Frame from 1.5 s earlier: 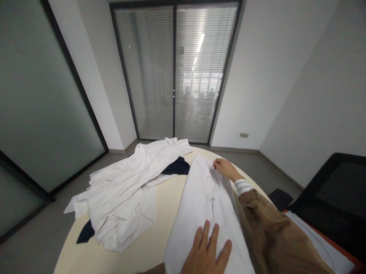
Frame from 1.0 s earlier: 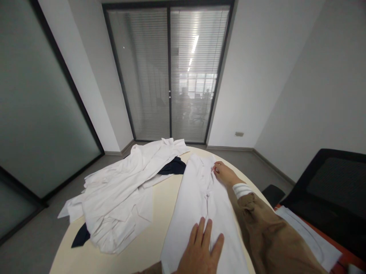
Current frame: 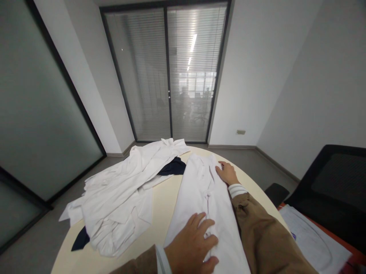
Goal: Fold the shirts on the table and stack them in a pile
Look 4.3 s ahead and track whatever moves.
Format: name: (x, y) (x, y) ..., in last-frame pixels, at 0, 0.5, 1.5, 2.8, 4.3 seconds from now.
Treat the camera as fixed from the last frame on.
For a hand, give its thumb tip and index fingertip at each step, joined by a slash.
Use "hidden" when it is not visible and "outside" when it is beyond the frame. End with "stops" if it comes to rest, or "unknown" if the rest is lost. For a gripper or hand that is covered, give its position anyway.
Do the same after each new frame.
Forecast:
white button-up shirt: (205, 205) (205, 206) (206, 207) (204, 212) (205, 236)
left hand: (219, 266)/(215, 244) (213, 257)/(216, 254) (212, 273)/(209, 271) (183, 184)/(183, 176) (182, 185)/(179, 178)
right hand: (217, 167)/(219, 163) (216, 164)/(216, 163) (217, 165)/(217, 165) (216, 168)/(219, 165) (221, 180)/(227, 178)

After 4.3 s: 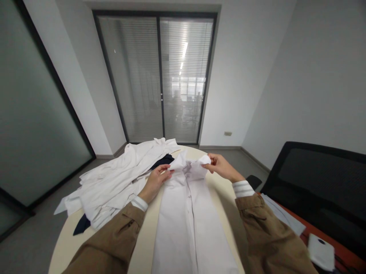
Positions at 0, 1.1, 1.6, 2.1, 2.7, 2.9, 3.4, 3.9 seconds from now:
white button-up shirt: (189, 207) (193, 210) (192, 214) stops
left hand: (172, 171)/(170, 167) (168, 187)/(170, 188) (167, 188)/(159, 179) (172, 199)/(164, 179) (178, 209)/(175, 195) (172, 206)/(176, 203) (174, 205)/(171, 199) (181, 222)/(173, 191)
right hand: (202, 165)/(207, 164) (206, 188)/(211, 186) (202, 186)/(205, 188) (202, 195)/(198, 192) (204, 199)/(196, 191) (204, 199)/(201, 197) (207, 202)/(198, 194) (209, 206)/(199, 198)

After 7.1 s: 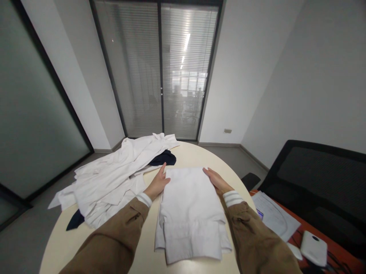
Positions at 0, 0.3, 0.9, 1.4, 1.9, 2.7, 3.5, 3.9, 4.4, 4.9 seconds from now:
white button-up shirt: (190, 211) (190, 200) (190, 191) (190, 193) (192, 201) (190, 209) (187, 217) (185, 218) (185, 220) (182, 217)
left hand: (173, 179)/(165, 163) (174, 182)/(164, 165) (172, 190)/(169, 171) (170, 194)/(168, 176) (166, 219)/(175, 203) (165, 203)/(170, 189) (167, 176)/(167, 167) (165, 174)/(166, 169) (165, 172)/(165, 168) (162, 173)/(162, 173)

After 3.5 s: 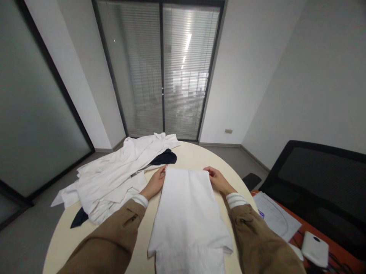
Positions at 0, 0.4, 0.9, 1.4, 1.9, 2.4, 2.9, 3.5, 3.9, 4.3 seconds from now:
white button-up shirt: (189, 216) (187, 217) (187, 219) (184, 216) (185, 208) (194, 195) (192, 185) stops
left hand: (169, 175)/(169, 167) (167, 174)/(168, 168) (168, 171)/(167, 167) (164, 172)/(164, 172) (167, 171)/(162, 160) (183, 211)/(189, 192) (175, 195)/(179, 186) (173, 196)/(178, 190) (172, 183)/(174, 184) (174, 189)/(177, 179)
right hand: (203, 175)/(202, 173) (203, 176)/(201, 172) (204, 178)/(205, 177) (203, 174)/(200, 170) (202, 176)/(202, 167) (206, 170)/(209, 161) (202, 179)/(203, 171) (207, 197)/(207, 202) (203, 210)/(200, 193) (206, 193)/(206, 194)

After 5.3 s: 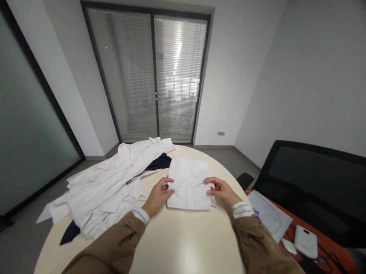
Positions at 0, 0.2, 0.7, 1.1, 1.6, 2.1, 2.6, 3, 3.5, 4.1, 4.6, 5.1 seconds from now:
white button-up shirt: (189, 183) (188, 182) (189, 182) (190, 181) (190, 181) (189, 181) (190, 182) (190, 184) (189, 191) (187, 202) (186, 204) (186, 206)
left hand: (176, 190)/(173, 182) (173, 183)/(170, 177) (175, 184)/(170, 169) (174, 181)/(171, 177) (173, 190)/(174, 182) (171, 193)/(176, 190) (176, 202)/(176, 200) (182, 202)/(176, 206) (182, 210)/(191, 194) (189, 232)/(199, 214) (186, 213)/(192, 197) (172, 185)/(171, 175)
right hand: (206, 193)/(205, 183) (205, 190)/(205, 181) (204, 193)/(203, 176) (209, 181)/(212, 177) (204, 192)/(206, 184) (204, 198)/(203, 192) (198, 202)/(202, 206) (194, 204)/(190, 185) (192, 204)/(190, 201) (178, 188)/(172, 180) (185, 183)/(188, 171) (191, 178)/(198, 171)

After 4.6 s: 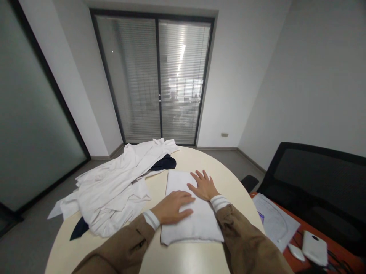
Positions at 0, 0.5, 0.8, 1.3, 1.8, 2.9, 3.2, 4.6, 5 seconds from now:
white button-up shirt: (189, 205) (189, 208) (190, 208) (191, 202) (190, 200) (192, 192) (191, 193) (186, 193) (186, 193)
left hand: (190, 213)/(196, 198) (176, 186)/(174, 176) (173, 184)/(172, 175) (174, 183)/(174, 173) (171, 187)/(174, 173) (172, 177)/(172, 174) (172, 178)/(173, 175) (182, 196)/(183, 183) (183, 196)/(179, 182)
right hand: (188, 184)/(192, 173) (195, 180)/(201, 172) (201, 178)/(203, 169) (205, 173)/(209, 164) (203, 185)/(200, 174) (206, 179)/(202, 172) (204, 183)/(201, 176) (182, 193)/(180, 181) (186, 189)/(188, 179)

